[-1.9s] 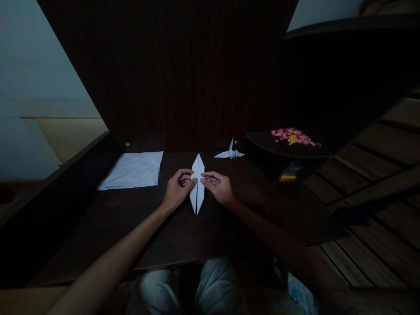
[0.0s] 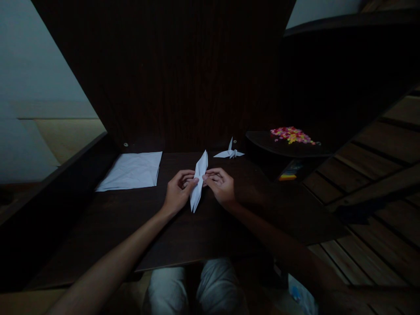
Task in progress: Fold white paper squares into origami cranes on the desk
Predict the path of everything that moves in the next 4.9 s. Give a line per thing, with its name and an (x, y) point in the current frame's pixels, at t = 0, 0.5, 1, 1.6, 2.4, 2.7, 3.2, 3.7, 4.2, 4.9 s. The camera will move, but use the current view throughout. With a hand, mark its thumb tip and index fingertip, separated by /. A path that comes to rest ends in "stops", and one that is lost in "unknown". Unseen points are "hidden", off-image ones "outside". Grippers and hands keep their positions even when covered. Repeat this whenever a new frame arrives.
partly folded white paper crane: (199, 180) (198, 180) (196, 190) (196, 189) (199, 187) (199, 188) (200, 189) (199, 185) (195, 189) (198, 192)
left hand: (199, 180)/(195, 174) (196, 179)/(190, 172) (195, 186)/(197, 182) (196, 185)/(198, 185) (195, 188)/(197, 184) (197, 192)/(198, 191) (200, 196)/(199, 196) (198, 187)/(198, 187) (197, 186)/(198, 184) (195, 190)/(198, 185)
right hand: (203, 177)/(207, 173) (202, 179)/(207, 173) (199, 189)/(201, 189) (199, 190)/(197, 187) (198, 189)/(195, 183) (199, 190)/(199, 190) (202, 193)/(197, 190) (201, 183)/(197, 180) (200, 190)/(194, 181) (199, 191)/(195, 188)

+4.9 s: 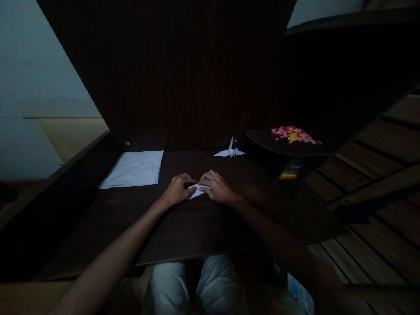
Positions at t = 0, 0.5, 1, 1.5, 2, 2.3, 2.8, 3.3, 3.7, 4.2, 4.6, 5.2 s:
partly folded white paper crane: (198, 190) (199, 189) (200, 188) (198, 189) (200, 185) (199, 186) (200, 180) (200, 186) (201, 192) (200, 197) (197, 201) (200, 204)
left hand: (196, 188)/(199, 183) (196, 187)/(199, 185) (197, 189)/(200, 187) (195, 195)/(199, 191) (197, 184)/(197, 184) (198, 183)/(197, 186) (198, 181)/(196, 177) (200, 180)/(193, 174) (203, 183)/(201, 179) (205, 184)/(207, 187) (206, 187)/(206, 188) (209, 193)/(208, 194)
right hand: (200, 189)/(196, 186) (199, 188)/(196, 182) (200, 187)/(196, 182) (204, 193)/(202, 193) (203, 189)/(201, 188) (202, 184)/(208, 186) (203, 176)/(208, 174) (203, 176)/(210, 170) (201, 179)/(207, 170) (202, 178)/(206, 179) stops

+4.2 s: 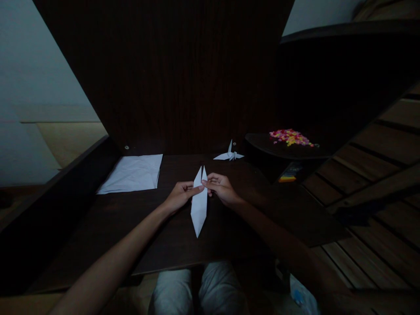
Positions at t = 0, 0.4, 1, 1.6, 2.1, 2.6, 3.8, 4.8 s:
partly folded white paper crane: (199, 201) (197, 205) (199, 209) (198, 209) (199, 198) (199, 201) (197, 195) (204, 187)
left hand: (205, 188)/(207, 191) (205, 191)/(206, 192) (209, 198)/(207, 198) (207, 198)/(205, 198) (201, 184)/(202, 186) (200, 184)/(199, 189) (198, 182)/(195, 182) (201, 196)/(201, 181)
right hand: (202, 182)/(205, 183) (201, 181)/(204, 185) (203, 180)/(204, 182) (203, 180)/(205, 185) (202, 182)/(205, 186) (202, 183)/(203, 182) (200, 186)/(202, 174) (207, 176)/(207, 174)

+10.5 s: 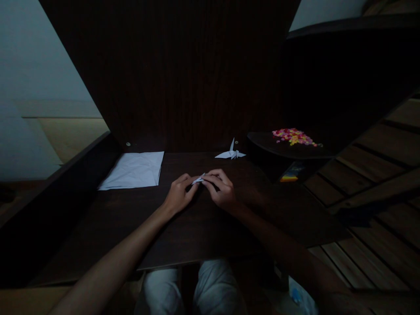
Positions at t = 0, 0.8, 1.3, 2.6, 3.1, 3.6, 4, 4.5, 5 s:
partly folded white paper crane: (198, 179) (201, 170) (203, 177) (199, 174) (203, 172) (204, 170) (204, 169) (202, 172) (197, 175)
left hand: (198, 183)/(203, 179) (198, 179)/(200, 186) (200, 180)/(201, 183) (196, 177)/(194, 174) (198, 181)/(199, 179) (202, 185)/(202, 179) (199, 182)/(203, 178) (199, 183)/(195, 172) (198, 180)/(199, 183)
right hand: (205, 182)/(200, 178) (207, 174)/(207, 179) (207, 176)/(208, 180) (203, 179)/(205, 186) (203, 182)/(204, 183) (204, 181)/(205, 181) (201, 184)/(204, 180) (200, 185)/(203, 181) (203, 183)/(205, 172)

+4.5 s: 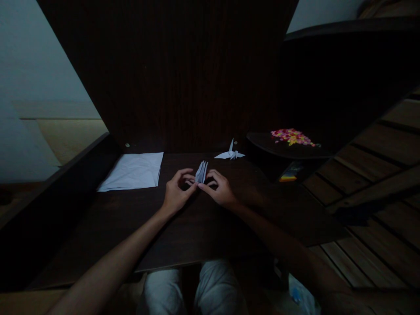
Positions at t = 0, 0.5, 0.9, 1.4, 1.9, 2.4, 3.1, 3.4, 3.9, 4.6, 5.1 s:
partly folded white paper crane: (201, 172) (197, 175) (198, 177) (199, 184) (201, 192) (200, 193) (200, 192) (200, 193) (201, 194) (201, 199) (200, 198)
left hand: (198, 183)/(194, 172) (197, 181)/(199, 183) (199, 182)/(196, 167) (198, 182)/(198, 173) (202, 185)/(202, 177) (201, 186)/(202, 179) (205, 189)/(203, 188) (205, 190)/(203, 189) (206, 192)/(203, 191) (207, 195)/(202, 196) (205, 194)/(201, 194)
right hand: (200, 186)/(202, 181) (202, 184)/(205, 173) (202, 182)/(200, 172) (202, 181)/(199, 172) (204, 179)/(204, 181) (203, 179)/(204, 180) (203, 179)/(202, 181) (203, 181)/(203, 182) (204, 180)/(204, 182) (202, 183)/(203, 190) (201, 183)/(200, 183)

